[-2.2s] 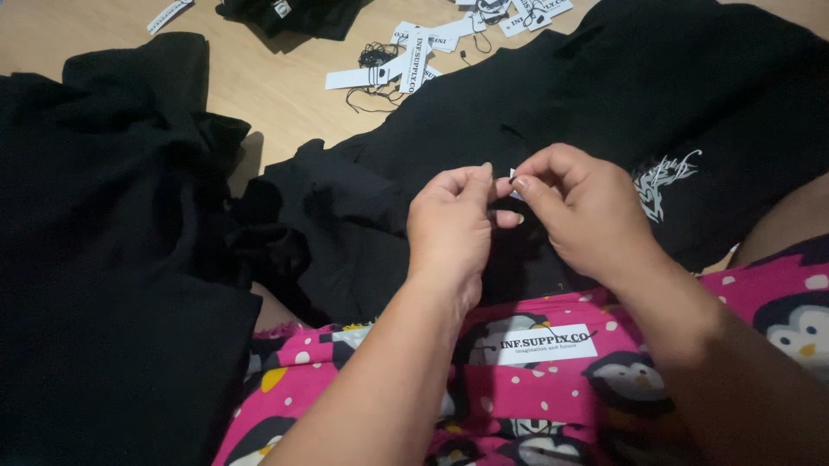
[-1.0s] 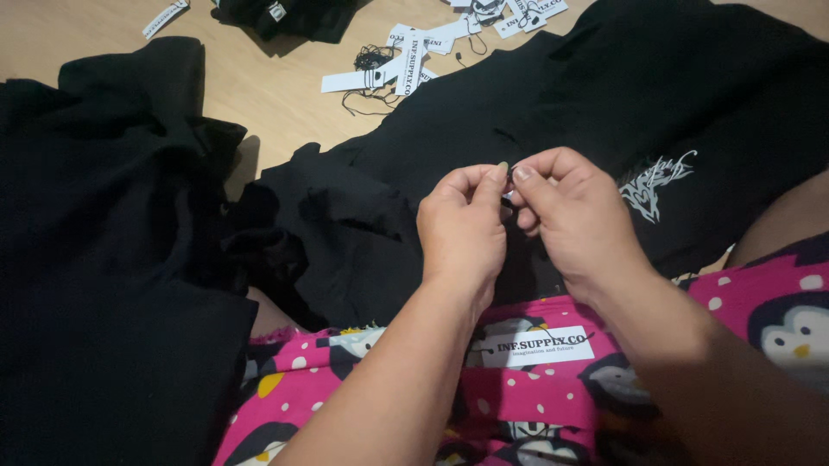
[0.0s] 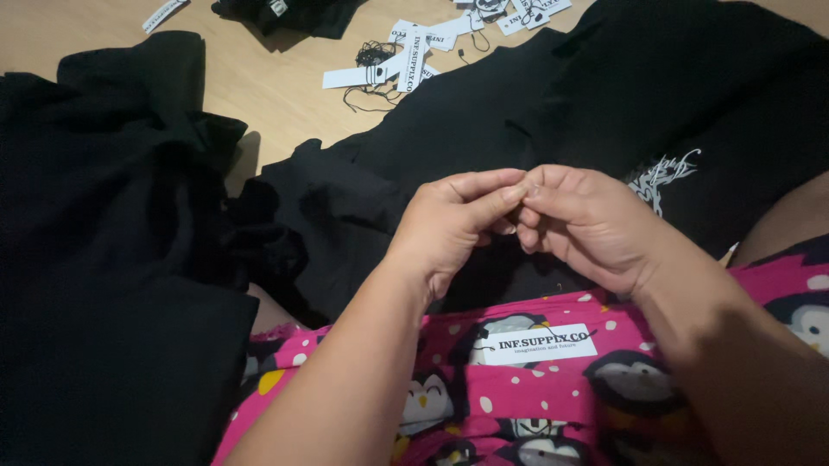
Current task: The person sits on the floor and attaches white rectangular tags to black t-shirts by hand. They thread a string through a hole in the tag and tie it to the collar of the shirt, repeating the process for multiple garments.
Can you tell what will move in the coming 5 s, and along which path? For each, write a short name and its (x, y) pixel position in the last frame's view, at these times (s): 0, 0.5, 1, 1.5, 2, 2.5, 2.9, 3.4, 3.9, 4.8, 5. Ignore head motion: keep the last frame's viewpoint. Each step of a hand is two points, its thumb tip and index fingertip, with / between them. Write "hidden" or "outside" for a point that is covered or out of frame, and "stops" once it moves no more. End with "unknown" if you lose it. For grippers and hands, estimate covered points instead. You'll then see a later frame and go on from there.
white rectangular tag with string: (515, 191) (516, 189) (518, 187) (501, 188) (508, 182) (506, 179) (508, 182) (508, 184) (510, 183) (503, 175) (502, 179)
left hand: (525, 192)/(520, 177) (530, 194)/(527, 177) (510, 183)/(507, 169) (504, 202)/(502, 188) (495, 194)/(475, 166) (483, 178)/(476, 161) (496, 181)/(498, 156) (498, 178)/(504, 187) (493, 191)/(496, 196) (495, 175)/(502, 182) (483, 175)/(496, 182)
right hand: (519, 186)/(519, 198) (521, 191)/(520, 199) (529, 175)/(527, 172) (507, 198)/(500, 183) (514, 189)/(506, 197) (502, 189)/(499, 197) (514, 186)/(511, 198) (520, 186)/(510, 194) (517, 197)/(507, 208) (511, 176)/(505, 179) (504, 180)/(499, 186)

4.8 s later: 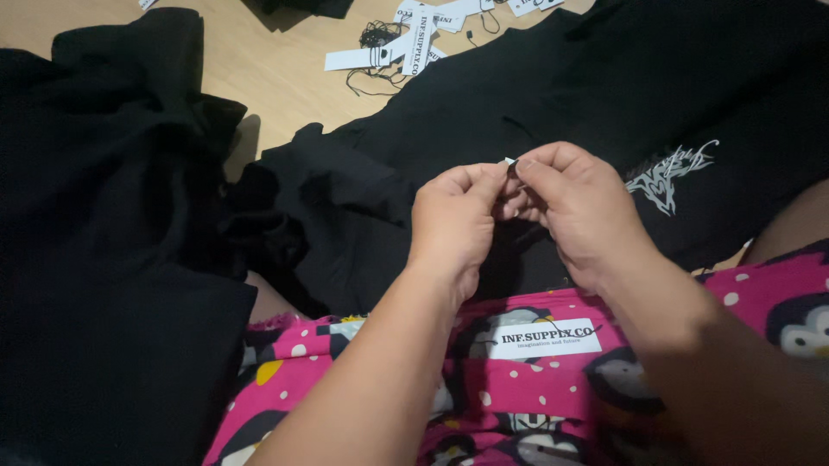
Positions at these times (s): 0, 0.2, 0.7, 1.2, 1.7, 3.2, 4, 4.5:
white rectangular tag with string: (509, 164) (509, 168) (510, 170) (526, 178) (526, 180) (517, 151) (475, 135) (475, 135)
black t-shirt with star graphic: (560, 124) (560, 124) (560, 124) (560, 124) (545, 131) (558, 149) (558, 149) (554, 142)
left hand: (501, 164)/(509, 172) (488, 164)/(502, 171) (492, 173)/(501, 181) (484, 189)/(449, 147) (434, 225)/(442, 222) (487, 221)/(448, 105) (520, 327)/(523, 279) (499, 224)/(494, 230)
right hand: (518, 165)/(511, 169) (510, 169)/(505, 176) (514, 178)/(507, 182) (551, 161)/(541, 157) (566, 167)/(574, 152) (556, 178)/(554, 178) (533, 227)/(556, 179) (536, 257)/(539, 210)

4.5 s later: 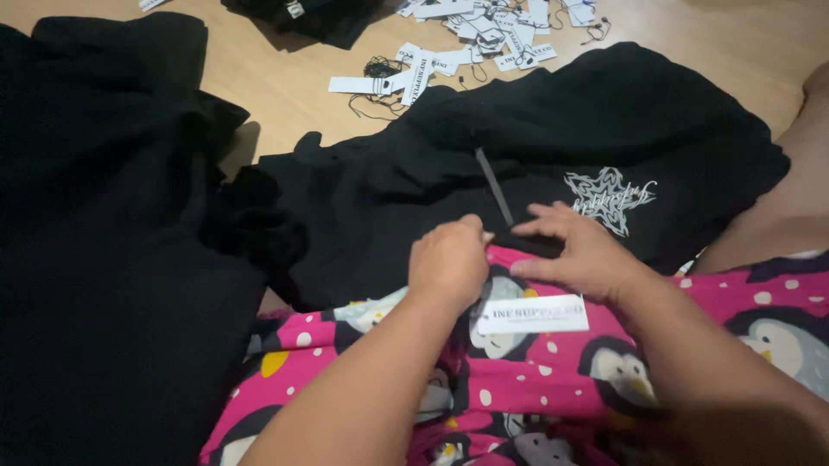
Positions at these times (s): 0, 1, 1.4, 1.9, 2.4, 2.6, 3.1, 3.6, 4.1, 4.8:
white rectangular tag with string: (495, 186) (495, 186) (495, 186) (495, 186) (495, 186) (495, 186) (495, 186) (495, 186) (495, 186) (469, 140)
black t-shirt with star graphic: (528, 175) (531, 177) (524, 165) (509, 153) (504, 157) (512, 166) (527, 164) (525, 168) (519, 160) (523, 147)
left hand: (484, 239)/(478, 246) (526, 278)/(494, 228) (438, 200)/(424, 203) (421, 220)/(406, 137) (409, 215)/(386, 197) (410, 237)/(396, 181) (420, 185)/(444, 144) (412, 221)/(427, 211) (435, 262)/(420, 183) (377, 216)/(380, 151)
right hand: (516, 272)/(517, 231) (538, 229)/(536, 220) (599, 228)/(597, 188) (579, 176)/(572, 154) (577, 167)/(573, 112) (597, 174)/(579, 161) (622, 184)/(619, 162) (626, 169)/(662, 172) (654, 280)/(589, 193) (601, 165)/(660, 146)

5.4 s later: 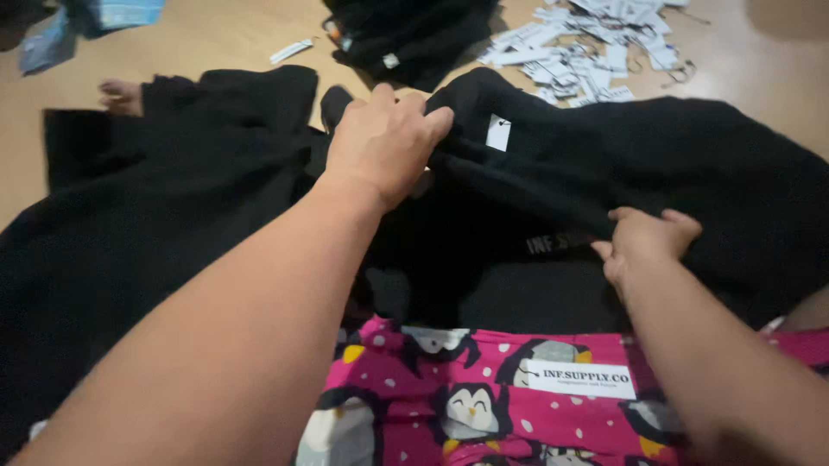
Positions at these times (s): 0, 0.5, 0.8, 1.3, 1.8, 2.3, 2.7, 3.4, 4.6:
white rectangular tag with string: (497, 133) (349, 168) (113, 251) outside outside (65, 461) (65, 461) (65, 461) hidden
black t-shirt with star graphic: (557, 175) (400, 209) (227, 273) (82, 427) (95, 428) (134, 413) (151, 405) (231, 275) (231, 275)
left hand: (407, 144)/(430, 129) (269, 184)/(271, 175) outside/(11, 349) outside outside outside outside (88, 439)/outside (571, 371)/(567, 367)
right hand: (640, 230)/(667, 213) (455, 224)/(514, 214) (327, 209)/(360, 167) (176, 309)/(191, 296) (307, 320)/(304, 324) (171, 349)/(154, 338) (180, 358)/(81, 306) (178, 365)/(114, 261) (564, 294)/(563, 253)

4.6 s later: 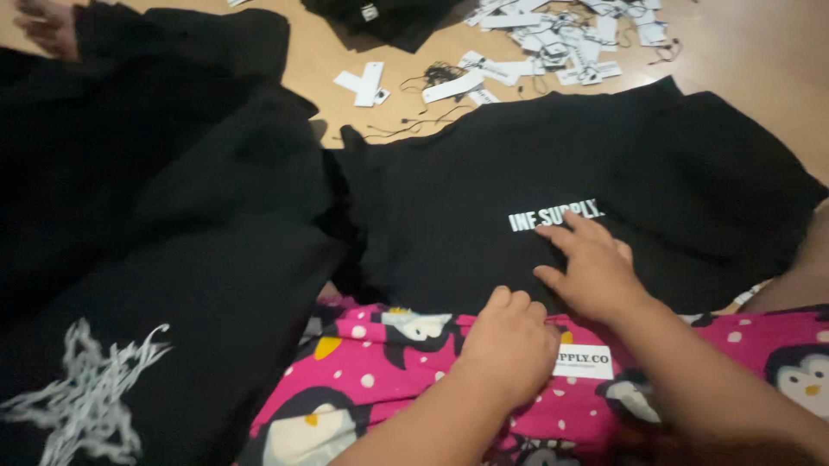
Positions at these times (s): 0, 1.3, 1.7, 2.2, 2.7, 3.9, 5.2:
white rectangular tag with string: (576, 361) (539, 233) (548, 229) (546, 223) (580, 226) (564, 214) (534, 203)
left hand: (546, 349)/(542, 344) (518, 246)/(511, 248) (527, 238)/(526, 245) (527, 224)/(523, 219) (522, 246)/(524, 255) (488, 259)/(491, 261) (533, 202)/(520, 172)
right hand: (539, 271)/(539, 229) (559, 225)/(553, 222) (564, 228)/(566, 202) (564, 223)/(553, 217) (566, 235)/(571, 233) (629, 209)/(628, 206) (533, 223)/(526, 220)

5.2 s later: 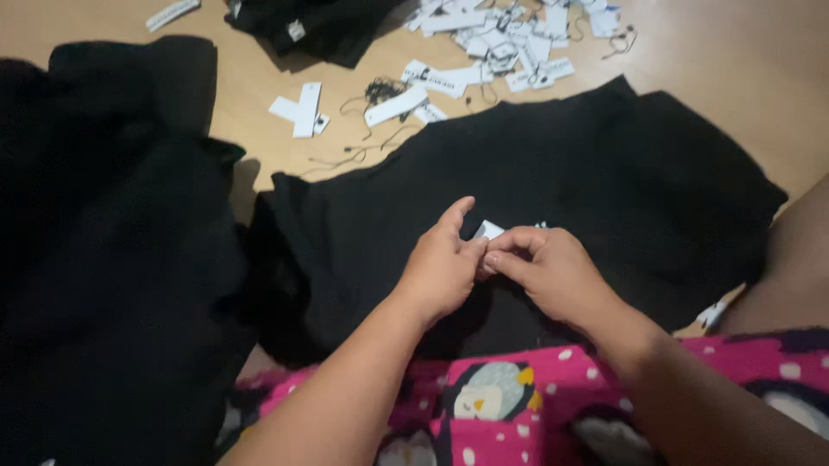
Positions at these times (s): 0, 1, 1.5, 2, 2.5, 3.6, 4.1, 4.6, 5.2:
white rectangular tag with string: (490, 233) (510, 252) (510, 252) hidden hidden hidden hidden hidden hidden
black t-shirt with INF.SUPPLY print: (518, 207) (506, 218) (513, 221) (523, 225) (514, 233) (517, 230) (514, 228) (518, 228) (523, 227)
left hand: (484, 240)/(472, 203) (469, 159)/(467, 150) (472, 172)/(461, 152) (488, 193)/(483, 184) (515, 293)/(481, 255) (509, 306)/(480, 306) (495, 302)/(455, 272) (497, 296)/(476, 269) (492, 295)/(479, 267)
right hand: (489, 257)/(481, 254) (484, 181)/(493, 188) (492, 222)/(505, 225) (505, 261)/(520, 268) (516, 276)/(516, 283) (508, 297)/(498, 297) (506, 304)/(497, 301) (521, 280)/(504, 280) (507, 290)/(496, 295)

